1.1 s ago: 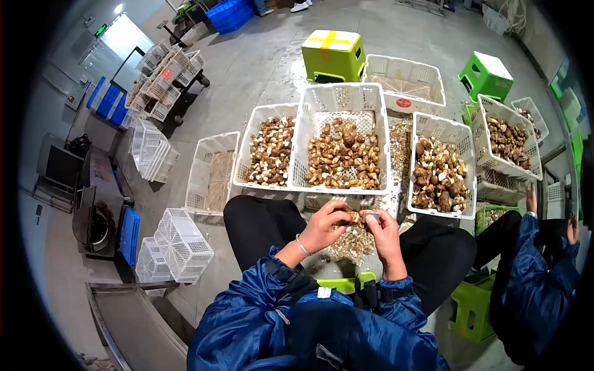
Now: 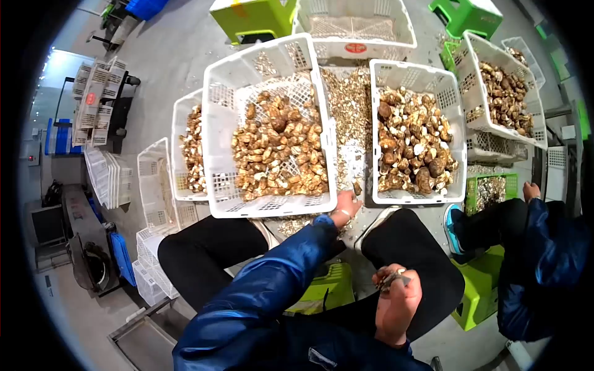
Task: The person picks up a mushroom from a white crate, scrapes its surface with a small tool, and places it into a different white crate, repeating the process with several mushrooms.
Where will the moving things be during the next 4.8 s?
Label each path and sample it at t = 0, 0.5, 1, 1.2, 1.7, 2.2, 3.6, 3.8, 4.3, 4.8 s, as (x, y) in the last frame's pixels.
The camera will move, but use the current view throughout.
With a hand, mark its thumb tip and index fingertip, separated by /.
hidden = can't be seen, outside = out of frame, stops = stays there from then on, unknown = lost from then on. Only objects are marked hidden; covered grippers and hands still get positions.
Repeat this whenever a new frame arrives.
small brown mushroom: (357, 187) (300, 193) (212, 200) (173, 182) hidden hidden hidden hidden hidden hidden
brown mushroom with pale stem: hidden hidden hidden hidden hidden (241, 224) (256, 233) (259, 231) (253, 239) (258, 255)
small metal scraping tool: (392, 277) (390, 258) (344, 294) (318, 293) (287, 225) (250, 231) (256, 238) (256, 238) (255, 240) (266, 248)
left hand: (361, 202)/(353, 199) (368, 203)/(363, 206) (217, 214)/(211, 197) (184, 182)/(178, 178) (248, 154)/(247, 149) (230, 235)/(234, 215) (245, 238)/(258, 226) (247, 238)/(260, 227) (241, 233)/(261, 234) (251, 242)/(259, 250)
right hand: (395, 279)/(395, 279) (391, 256)/(395, 254) (348, 293)/(348, 293) (316, 294)/(320, 294) (283, 229)/(292, 235) (246, 239)/(258, 238) (255, 245)/(259, 242) (257, 246)/(259, 241) (257, 249)/(262, 248) (269, 255)/(275, 254)

